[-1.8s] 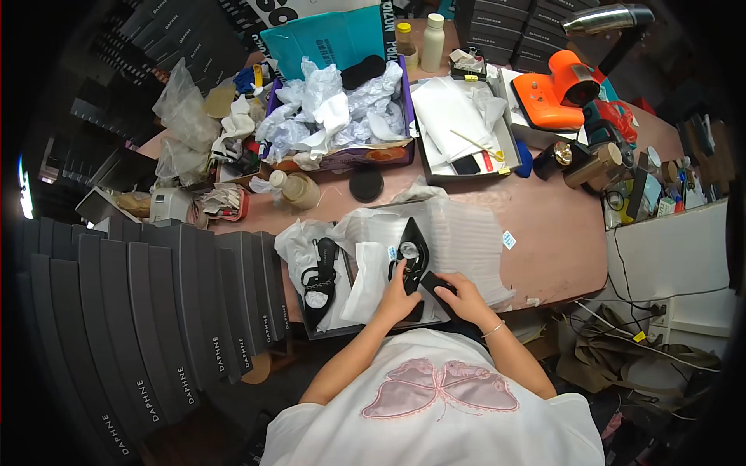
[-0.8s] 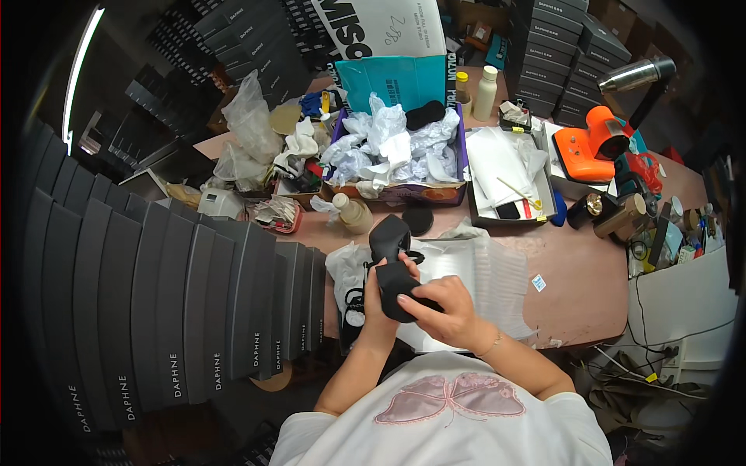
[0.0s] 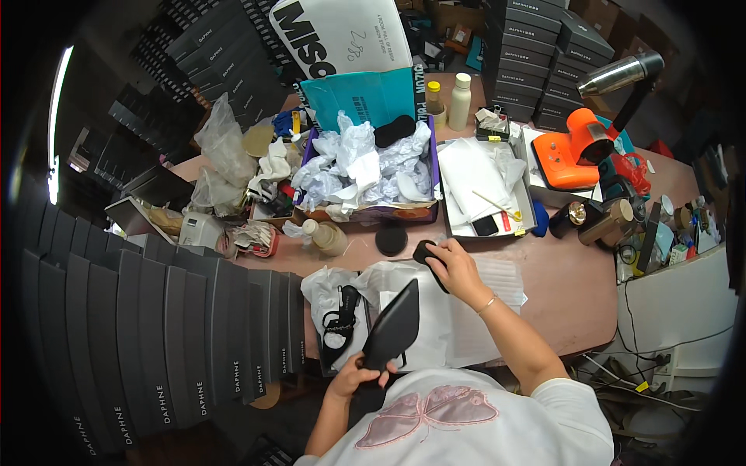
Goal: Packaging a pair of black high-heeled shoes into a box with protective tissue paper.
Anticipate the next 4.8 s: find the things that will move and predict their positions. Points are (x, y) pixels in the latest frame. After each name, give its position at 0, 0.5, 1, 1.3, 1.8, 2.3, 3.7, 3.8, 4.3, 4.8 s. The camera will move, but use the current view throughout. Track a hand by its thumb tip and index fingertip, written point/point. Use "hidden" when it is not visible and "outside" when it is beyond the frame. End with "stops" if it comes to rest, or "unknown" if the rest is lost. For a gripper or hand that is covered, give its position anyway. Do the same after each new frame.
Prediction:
black high-heeled shoe: (389, 338) (393, 310) (424, 314) (430, 315) (432, 316) (432, 313) (459, 335) (464, 332) (514, 312) (519, 311)
black high-heeled shoe: (339, 325) (339, 325) (351, 304) (359, 309) (346, 329) (353, 326) (424, 337) (429, 335) (436, 328) (444, 305)
black polishing sponge: (430, 259) (429, 239) stops
left hand: (376, 370)/(389, 350) (413, 351)/(388, 320) (354, 319)/(334, 300) (357, 330)/(344, 305) (347, 352)/(338, 348) (345, 337)/(352, 340) (423, 367)/(444, 357) (427, 365)/(449, 354) (430, 357)/(455, 346) (427, 341)/(436, 329)
right hand: (426, 264)/(426, 246) (420, 279)/(419, 251) (418, 326)/(427, 311) (426, 335)/(443, 311) (427, 336)/(441, 311) (427, 333)/(440, 308) (472, 360)/(460, 353) (477, 358)/(465, 350) (513, 338)/(513, 324) (451, 384)/(459, 339)

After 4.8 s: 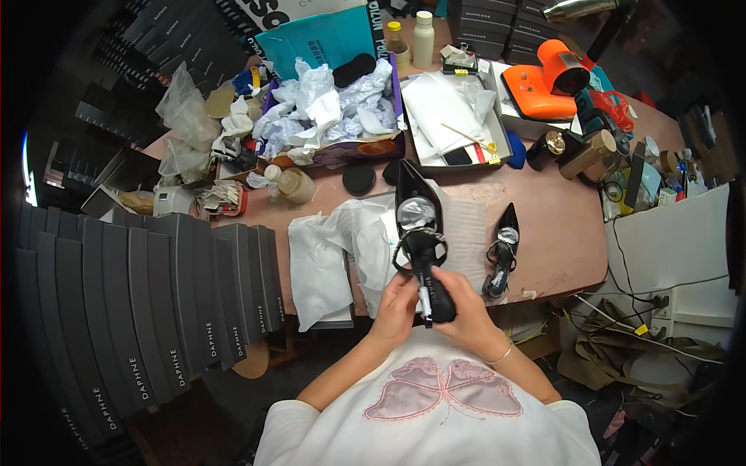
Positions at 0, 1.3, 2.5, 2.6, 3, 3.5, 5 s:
black high-heeled shoe: (420, 239) (461, 268) (381, 327) (387, 308) hidden hidden hidden
white tissue shoe bag: (319, 269) (319, 269) (339, 272) (333, 274) (323, 292) (331, 280) (387, 258)
white tissue shoe bag: (373, 254) (373, 254) (373, 254) (373, 254) hidden hidden (327, 273)
left hand: (403, 277)/(413, 265) (325, 220)/(319, 206) (336, 334)/(337, 306) (322, 340)/(323, 316) (343, 365)/(360, 347) (362, 373)/(334, 346) (354, 296)/(350, 294)
right hand: (434, 325)/(438, 271) (477, 318)/(468, 276) (408, 352)/(395, 311) (399, 337)/(395, 294) (360, 280)/(348, 268) (352, 313)/(349, 287) (491, 269)/(519, 243)

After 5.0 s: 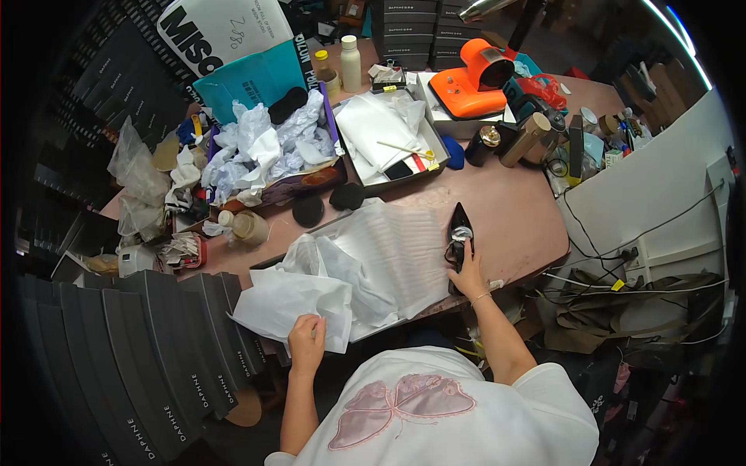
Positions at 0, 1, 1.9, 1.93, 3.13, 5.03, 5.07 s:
black high-heeled shoe: (458, 242) (349, 309) (299, 322) (298, 322) (355, 311) (367, 327) (368, 327)
white tissue shoe bag: (296, 308) (276, 310) (276, 310) (276, 310) (271, 321) (278, 329) (277, 329)
left hand: (326, 323)/(322, 322) (311, 291)/(307, 275) (266, 302)/(290, 290) (261, 305)/(285, 291) (304, 334)/(296, 328) (310, 333)/(309, 326) (311, 333)/(309, 326)
right hand: (452, 268)/(473, 237) (372, 341)/(353, 305) (357, 397)/(332, 346) (360, 393)/(336, 333) (361, 327)/(335, 318) (371, 317)/(358, 340) (371, 316)/(357, 338)

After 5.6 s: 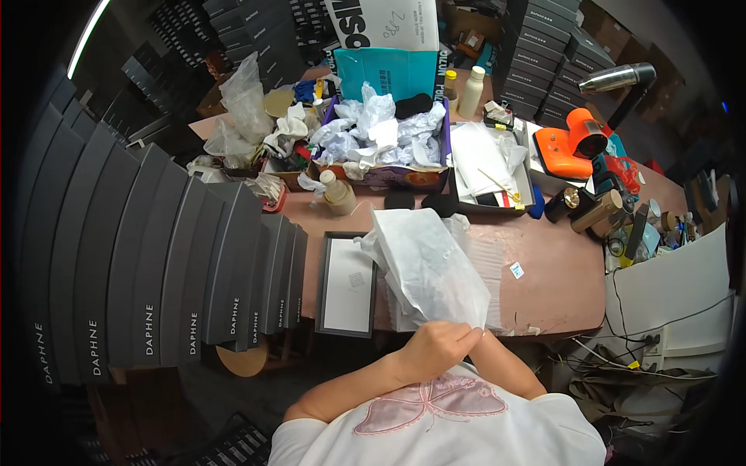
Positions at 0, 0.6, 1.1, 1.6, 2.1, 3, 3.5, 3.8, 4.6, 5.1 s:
white tissue shoe bag: (396, 264) (396, 264) (424, 261) hidden hidden hidden hidden hidden hidden hidden
white tissue shoe bag: (429, 268) (503, 274) (511, 284) (510, 279) (530, 275) (427, 257) (418, 275) hidden hidden hidden
white ribbed wrapping sheet: (485, 262) (485, 262) (456, 259) (467, 269) (487, 257) (487, 257) (444, 262) (386, 287) hidden hidden
gray shoebox base: (420, 289) (418, 282) (413, 278) (416, 280) (416, 280) (416, 280) (416, 280) (416, 280) (408, 293) (534, 294)
gray DAPHNE shoebox lid: (347, 284) (347, 284) (347, 284) (347, 284) (347, 284) (347, 284) (347, 284) (346, 285) (408, 289) (542, 290)
left hand: (466, 341)/(475, 332) (382, 318)/(389, 331) (412, 323)/(406, 319) (431, 293)/(431, 276) (433, 270)/(438, 271) (433, 282)/(417, 265) (430, 314)/(418, 289) (374, 317)/(367, 306) (378, 299)/(373, 295) (497, 325)/(498, 300)
right hand: (447, 274)/(430, 273) (486, 310)/(491, 295) (414, 294)/(420, 275) (516, 316)/(512, 296) (508, 276)/(499, 261) (423, 294)/(441, 272) (433, 322)/(446, 287) (396, 326)/(399, 280) (425, 290)/(436, 284) (561, 303)/(558, 291)

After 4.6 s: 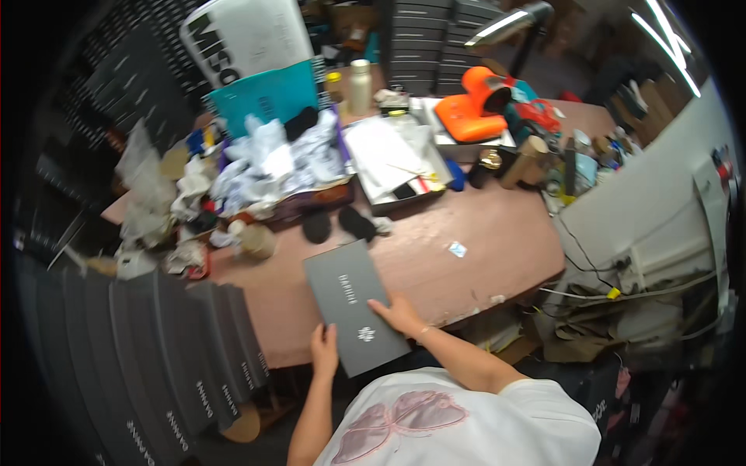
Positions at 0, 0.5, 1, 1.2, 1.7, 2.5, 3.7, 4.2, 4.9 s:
gray shoebox base: (357, 312) (483, 267) hidden hidden hidden (529, 254) stops
gray DAPHNE shoebox lid: (356, 308) (490, 260) hidden hidden hidden (545, 248) stops
gray DAPHNE shoebox lid: hidden hidden hidden hidden hidden (373, 300) (290, 325) stops
white tissue shoe bag: hidden hidden hidden hidden hidden hidden (357, 308) (368, 301) (308, 307)
left hand: (331, 327)/(325, 324) (454, 315)/(446, 289) outside outside outside (339, 318)/(348, 313) (328, 330)/(312, 318) (352, 332)/(347, 316) (264, 343)/(277, 323)
right hand: (371, 303)/(381, 292) (514, 265)/(508, 254) (338, 270)/(296, 250) unknown

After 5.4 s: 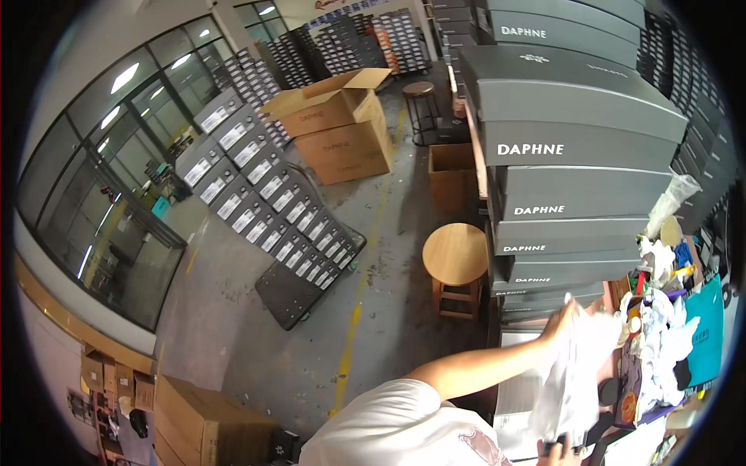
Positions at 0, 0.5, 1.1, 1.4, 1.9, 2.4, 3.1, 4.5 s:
white tissue shoe bag: (577, 367) (558, 334) stops
black high-heeled shoe: (559, 446) (569, 412) (548, 401) (532, 408) (525, 404) (536, 399) (531, 400) (534, 406)
white shoe toe insert: hidden (581, 395) (561, 400) (545, 409) (559, 414) (572, 419) (572, 419) (556, 421)
left hand: (573, 299)/(581, 315) (559, 365)/(563, 373) (516, 423)/(541, 406) (515, 419)/(530, 411) (504, 419)/(525, 404) (511, 417)/(527, 402) (569, 369)/(562, 380) (531, 419)/(545, 401)
right hand: (550, 450)/(560, 437) (528, 446)/(551, 446) (550, 405)/(568, 403) (538, 418)/(548, 416) (529, 407)/(535, 402) (542, 407)/(549, 404) (543, 379)/(540, 386) (553, 422)/(559, 419)

